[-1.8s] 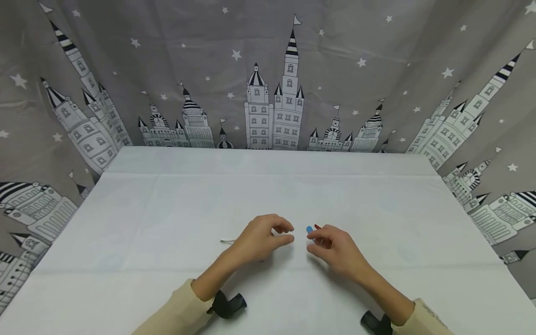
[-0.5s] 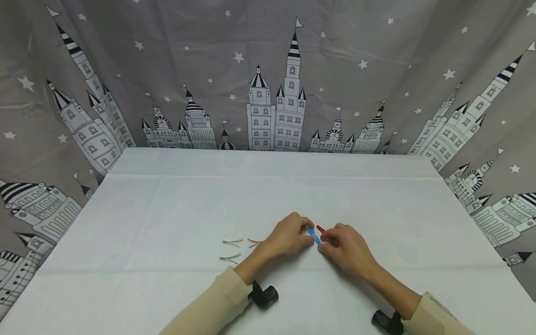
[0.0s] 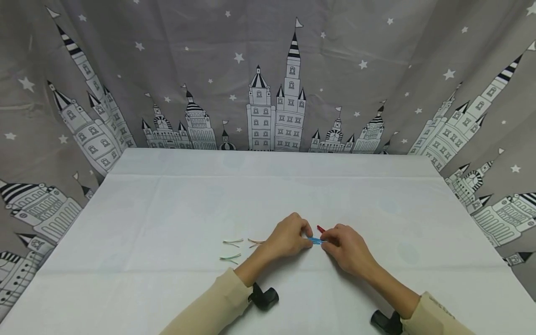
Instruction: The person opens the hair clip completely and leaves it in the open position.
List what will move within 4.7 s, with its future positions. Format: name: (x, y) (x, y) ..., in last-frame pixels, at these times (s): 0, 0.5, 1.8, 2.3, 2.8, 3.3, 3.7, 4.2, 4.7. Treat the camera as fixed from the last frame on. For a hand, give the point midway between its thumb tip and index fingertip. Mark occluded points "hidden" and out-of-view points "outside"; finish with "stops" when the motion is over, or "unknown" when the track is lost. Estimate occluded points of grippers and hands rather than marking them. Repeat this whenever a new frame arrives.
blue snap hair clip: (315, 240) (316, 241) (315, 238) (308, 238) (295, 244) (285, 250) (287, 254) (290, 257) (288, 259)
left hand: (301, 241) (302, 243) (300, 241) (294, 241) (281, 247) (273, 253) (275, 257) (277, 261) (276, 264)
right hand: (311, 244) (312, 245) (309, 242) (303, 241) (289, 248) (280, 254) (282, 255) (283, 260) (282, 263)

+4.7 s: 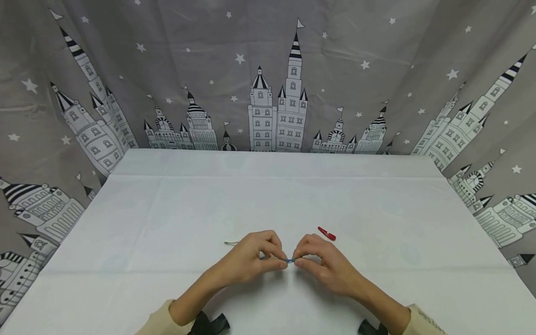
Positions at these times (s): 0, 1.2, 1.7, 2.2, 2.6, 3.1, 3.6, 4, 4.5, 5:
blue snap hair clip: (290, 261) (287, 254) (287, 252) (286, 249) stops
left hand: (277, 265) (273, 258) (272, 257) (271, 253) (271, 248) stops
right hand: (283, 265) (282, 254) (284, 253) (285, 251) (284, 247) stops

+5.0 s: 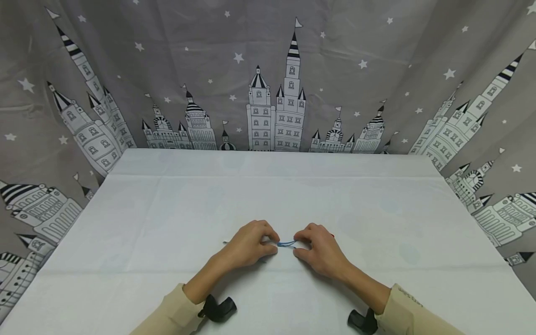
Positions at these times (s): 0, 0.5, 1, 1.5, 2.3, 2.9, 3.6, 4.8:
left hand: (268, 245) (268, 244) (274, 240) (295, 232) (310, 227) (309, 225) (308, 230) (310, 234)
right hand: (284, 245) (284, 245) (289, 242) (314, 236) (326, 234) (322, 236) stops

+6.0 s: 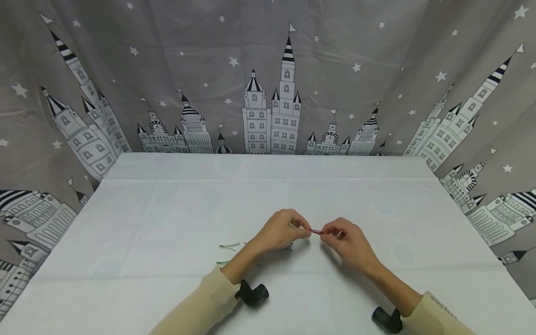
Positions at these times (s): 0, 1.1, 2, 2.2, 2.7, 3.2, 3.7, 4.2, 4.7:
red snap hair clip: (317, 232) (286, 262) (288, 268) (289, 266) (288, 265) (285, 261) stops
left hand: (301, 232) (273, 264) (276, 269) (276, 268) (276, 268) (269, 263) (270, 265) (266, 262) (264, 257)
right hand: (311, 236) (280, 264) (282, 269) (283, 268) (283, 267) (283, 263) (282, 266) (284, 264) (283, 261)

